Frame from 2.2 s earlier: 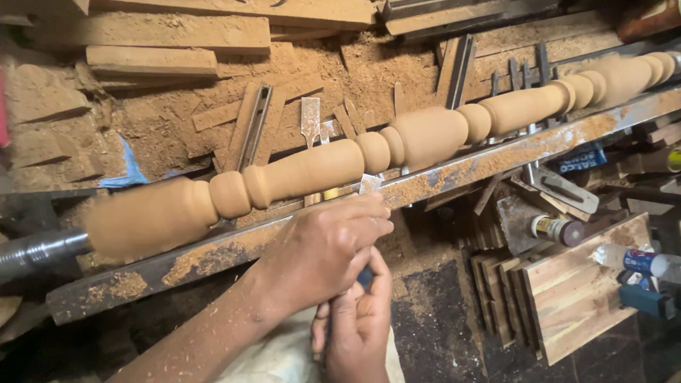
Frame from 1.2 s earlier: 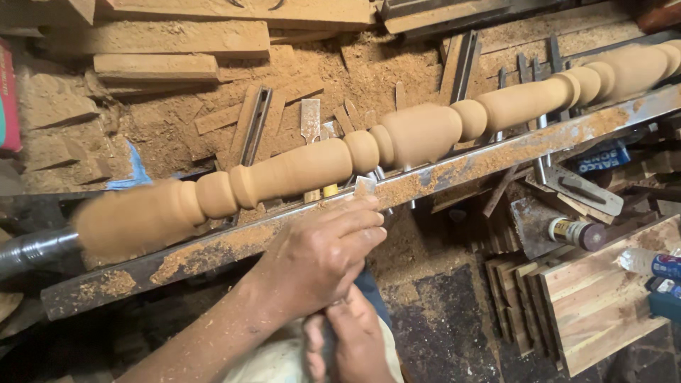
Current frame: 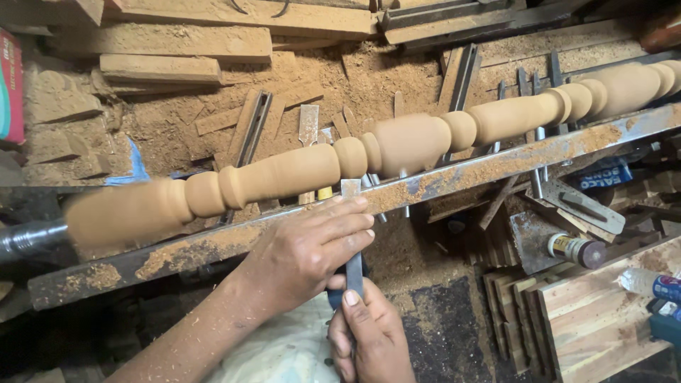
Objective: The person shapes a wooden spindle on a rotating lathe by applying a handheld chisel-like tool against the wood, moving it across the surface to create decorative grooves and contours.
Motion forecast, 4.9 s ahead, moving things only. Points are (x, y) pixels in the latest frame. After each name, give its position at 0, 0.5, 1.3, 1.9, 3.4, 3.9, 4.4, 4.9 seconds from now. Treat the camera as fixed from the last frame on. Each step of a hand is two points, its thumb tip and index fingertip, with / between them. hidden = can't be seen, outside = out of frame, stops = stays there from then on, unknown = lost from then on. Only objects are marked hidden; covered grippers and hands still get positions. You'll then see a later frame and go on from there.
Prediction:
flat steel turning chisel: (353, 262) (376, 257) (420, 222) (368, 254) (290, 269) (275, 281) (258, 290) (238, 300)
left hand: (351, 261)/(367, 232) (366, 263)/(383, 228) (394, 234)/(406, 204) (343, 251)/(345, 232) (258, 266)/(263, 247) (246, 274)/(252, 259) (230, 284)/(239, 271) (213, 295)/(227, 282)
right hand: (352, 294)/(330, 285) (377, 285)/(358, 276) (443, 237)/(413, 238) (390, 260)/(361, 252) (313, 286)/(298, 248) (296, 303)/(289, 261) (276, 318)/(281, 272) (246, 325)/(258, 274)

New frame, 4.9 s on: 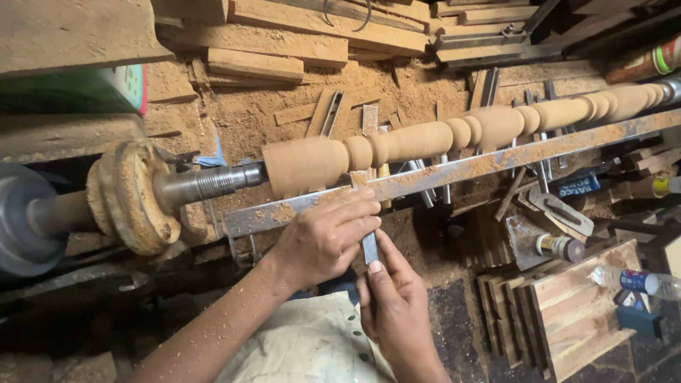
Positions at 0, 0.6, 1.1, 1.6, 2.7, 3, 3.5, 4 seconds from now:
flat steel turning chisel: (369, 243) (333, 241) (330, 239) (360, 245) (398, 231) (409, 223) (421, 202) (414, 214)
left hand: (356, 235)/(376, 220) (335, 242)/(363, 224) (340, 250)/(362, 229) (353, 241)/(372, 221) (387, 221)/(401, 200) (395, 219)/(406, 193) (410, 213)/(411, 183) (401, 209)/(405, 187)
right hand: (373, 264)/(370, 229) (331, 264)/(349, 223) (327, 260)/(327, 236) (360, 271)/(365, 233) (404, 252)/(390, 218) (419, 241)/(400, 209) (436, 215)/(406, 191) (428, 228)/(401, 204)

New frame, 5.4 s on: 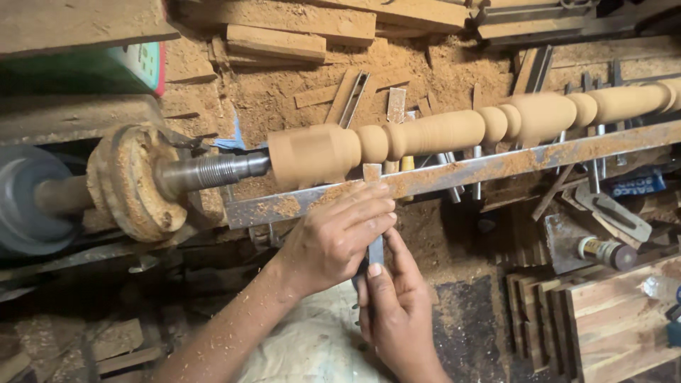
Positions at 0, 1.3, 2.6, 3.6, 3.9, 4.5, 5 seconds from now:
flat steel turning chisel: (376, 243) (356, 232) (420, 237) (363, 231) (361, 231) (403, 236) (471, 299)
left hand: (368, 228)/(388, 215) (379, 241)/(397, 218) (437, 247)/(432, 212) (419, 241)/(405, 221) (416, 241)/(402, 221) (413, 244)/(419, 214) (440, 301)/(452, 293)
right hand: (374, 269)/(381, 227) (343, 255)/(361, 217) (427, 260)/(420, 220) (346, 264)/(347, 250) (344, 262)/(349, 242) (405, 260)/(406, 222) (473, 309)/(471, 260)

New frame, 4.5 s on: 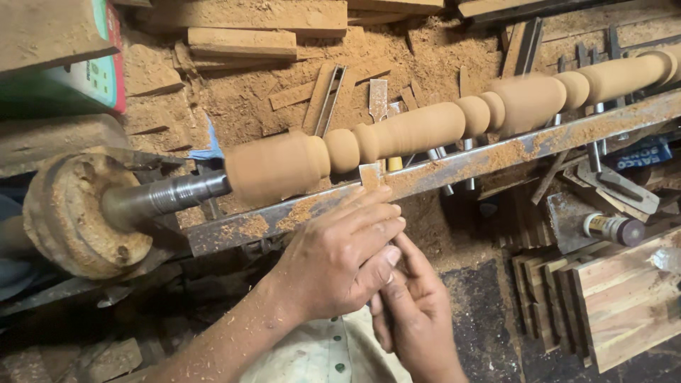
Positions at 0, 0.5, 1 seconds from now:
flat steel turning chisel: (382, 245) (458, 308) (399, 230)
left hand: (389, 257)/(395, 222) (424, 314)/(438, 303) (377, 248)/(388, 224)
right hand: (387, 269)/(388, 226) (460, 319)/(457, 264) (404, 277)/(408, 225)

